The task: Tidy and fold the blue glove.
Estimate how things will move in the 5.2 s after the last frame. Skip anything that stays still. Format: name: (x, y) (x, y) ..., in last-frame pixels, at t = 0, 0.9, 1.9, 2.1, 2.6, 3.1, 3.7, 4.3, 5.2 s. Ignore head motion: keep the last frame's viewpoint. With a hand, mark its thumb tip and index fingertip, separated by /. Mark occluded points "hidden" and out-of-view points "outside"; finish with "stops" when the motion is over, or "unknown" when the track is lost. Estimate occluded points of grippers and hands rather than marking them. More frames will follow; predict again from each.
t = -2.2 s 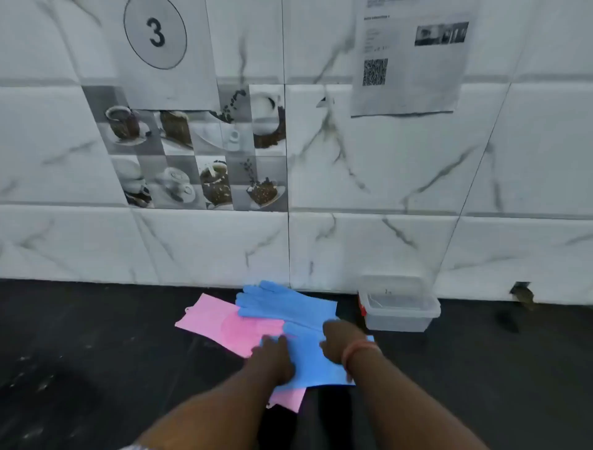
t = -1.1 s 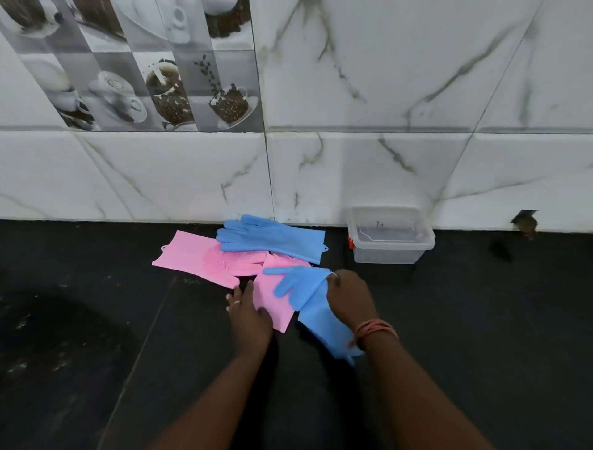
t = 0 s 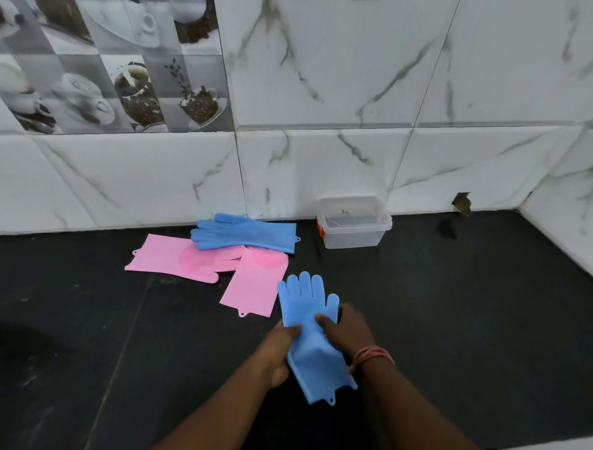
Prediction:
blue silicone glove: (312, 336) (310, 343) (306, 334) (306, 334) (306, 334) (306, 334) (306, 334) (306, 334) (287, 382)
blue silicone glove: (246, 234) (246, 234) (230, 229) (241, 227) (275, 262) (323, 271) (279, 266) (316, 338) (312, 326)
pink silicone glove: (255, 281) (255, 281) (235, 263) (225, 275) stops
left hand: (305, 328)/(308, 311) (279, 319)/(284, 319) (221, 283)/(219, 267) (225, 226)/(251, 234) (273, 264)/(287, 246) (287, 283)/(291, 288) (270, 261)/(293, 256) (307, 317)/(309, 310) (297, 297)/(293, 289)
right hand: (318, 315)/(330, 318) (333, 315)/(338, 315) (267, 225)/(267, 228) (227, 210)/(222, 208) (289, 263)/(305, 275) (316, 275)/(305, 255) (262, 297)/(284, 251) (320, 315)/(315, 309) (326, 293)/(323, 282)

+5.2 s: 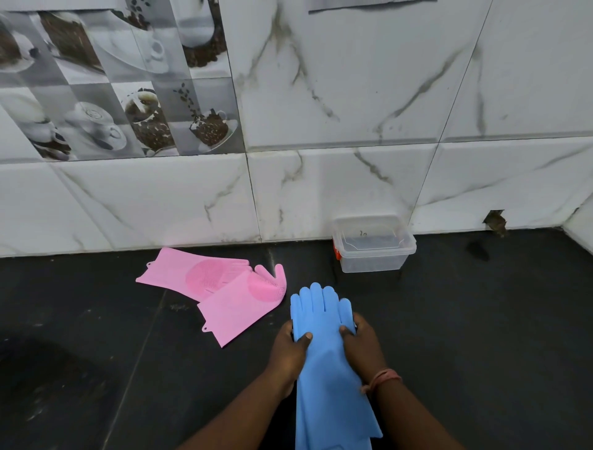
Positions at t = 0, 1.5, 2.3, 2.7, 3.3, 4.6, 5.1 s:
blue silicone glove: (328, 362) (325, 376) (323, 366) (326, 378) (326, 375) (326, 335) (325, 335)
left hand: (311, 331)/(307, 320) (296, 416)/(292, 412) (324, 389)/(313, 346) (290, 385)/(304, 375) (296, 410)/(298, 400) (306, 342)/(292, 353) (313, 326)/(308, 330)
right hand: (343, 326)/(340, 314) (348, 405)/(357, 405) (335, 369)/(341, 336) (363, 398)/(348, 381) (369, 404)/(349, 398) (351, 340)/(356, 355) (344, 334)/(347, 336)

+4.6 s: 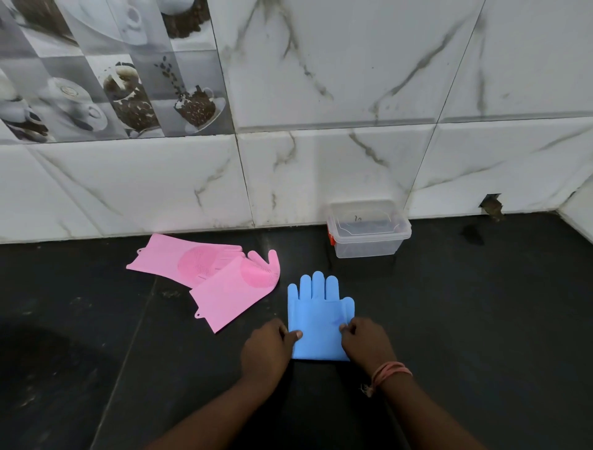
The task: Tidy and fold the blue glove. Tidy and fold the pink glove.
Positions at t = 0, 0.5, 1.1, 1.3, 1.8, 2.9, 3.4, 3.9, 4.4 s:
blue silicone glove: (320, 320) (318, 321) (311, 277) (315, 324) (322, 327) (373, 315) (384, 318) stops
pink silicone glove: (234, 291) (234, 291) (234, 291) (234, 291) (234, 291) (234, 291) (243, 280) (251, 362) (268, 359)
left hand: (299, 328)/(284, 339) (306, 312)/(302, 315) (279, 289)/(313, 308) (278, 303)/(300, 319) (321, 329)/(324, 321) (316, 312)/(302, 306) (228, 300)/(224, 304) (247, 325)/(254, 337) (267, 337)/(258, 335)
right hand: (344, 325)/(349, 340) (337, 319)/(340, 321) (316, 323)/(313, 298) (312, 386)/(302, 349) (342, 328)/(351, 326) (386, 309)/(402, 285) (262, 326)/(269, 320) (276, 334)/(275, 319) (298, 331)/(306, 317)

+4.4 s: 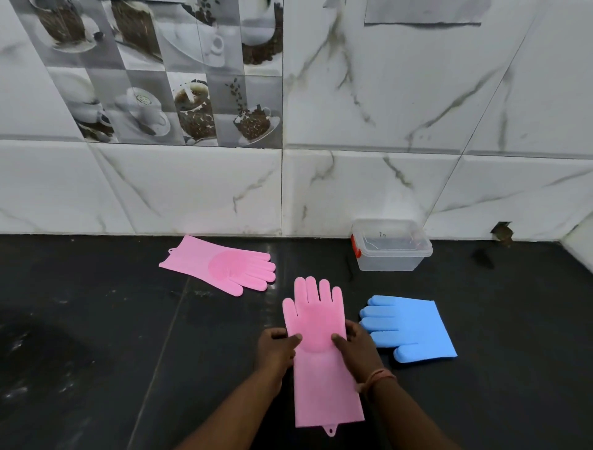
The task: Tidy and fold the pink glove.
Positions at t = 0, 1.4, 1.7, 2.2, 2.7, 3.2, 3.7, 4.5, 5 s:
pink silicone glove: (322, 353) (338, 380) (338, 380) (338, 380) (338, 380) (336, 390) hidden hidden hidden
pink silicone glove: (219, 265) (226, 272) (301, 297) (317, 354) (322, 336) (321, 344) (320, 351) (317, 350) (290, 355)
left hand: (302, 338)/(290, 337) (245, 262)/(244, 265) (258, 241)/(271, 258) (304, 335)/(298, 324) (317, 321)/(313, 305) (308, 332)/(298, 318) (307, 389)/(297, 368) (307, 363)/(297, 357) (308, 326)/(311, 357)
right hand: (331, 334)/(337, 323) (308, 352)/(306, 318) (297, 296)/(291, 295) (321, 335)/(323, 340) (330, 327)/(337, 313) (329, 332)/(337, 318) (343, 377)/(346, 366) (331, 357)/(331, 352) (292, 349)/(293, 341)

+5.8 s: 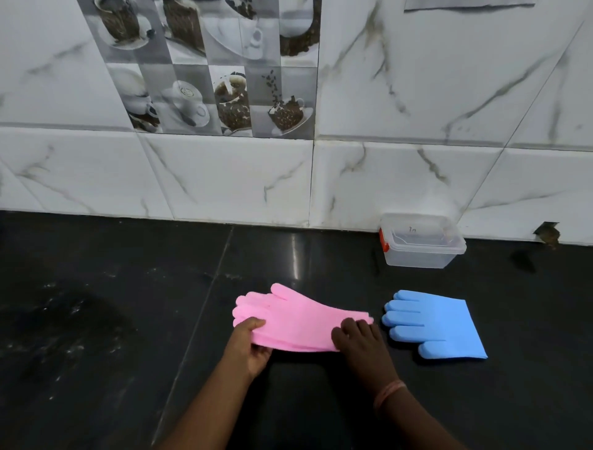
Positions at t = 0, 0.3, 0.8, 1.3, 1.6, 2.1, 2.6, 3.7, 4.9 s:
pink silicone glove: (298, 323) (297, 288) (308, 313) (318, 316) (313, 319) (308, 317) (307, 314) (302, 301) (303, 297)
pink silicone glove: (292, 347) (294, 305) (288, 344) (296, 342) hidden hidden hidden hidden hidden
left hand: (267, 323)/(267, 315) (273, 293)/(274, 284) (266, 333)/(260, 312) (268, 333)/(267, 330) (263, 350)/(262, 345) (258, 307)/(263, 295) (269, 289)/(266, 298) (265, 289)/(272, 288) (320, 317)/(320, 300)
right hand: (342, 372)/(342, 347) (360, 295)/(353, 284) (357, 341)/(351, 328) (367, 325)/(361, 320) (364, 339)/(360, 327) (350, 328)/(353, 314) (349, 330)/(351, 313) (349, 295)/(346, 291) (342, 296)/(350, 293)

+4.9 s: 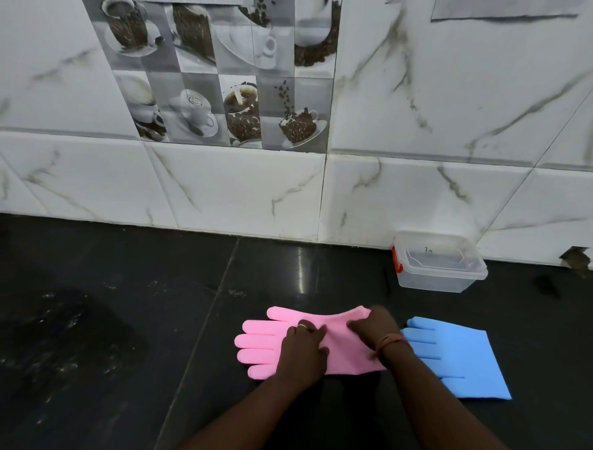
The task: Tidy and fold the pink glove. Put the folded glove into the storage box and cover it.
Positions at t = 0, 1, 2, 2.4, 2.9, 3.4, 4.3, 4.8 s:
pink silicone glove: (310, 336) (277, 345) (328, 316) hidden hidden hidden hidden hidden
pink silicone glove: hidden hidden hidden (369, 330) (379, 346) (392, 346) (353, 347) (353, 347)
clear plastic storage box with lid: (438, 263) (438, 263) (438, 263) (438, 263) (438, 263) (439, 261) (309, 393) (315, 422)
left hand: (327, 344)/(327, 324) (265, 336)/(262, 334) (287, 327)/(270, 325) (332, 352)/(336, 357) (339, 356)/(331, 352) (345, 335)/(347, 333) (244, 351)/(268, 355) (265, 382)/(280, 376)
right hand: (351, 322)/(360, 317) (284, 339)/(295, 325) (343, 299)/(349, 297) (356, 363)/(354, 343) (392, 301)/(389, 305) (432, 265)/(432, 272) (343, 361)/(330, 353) outside/(275, 364)

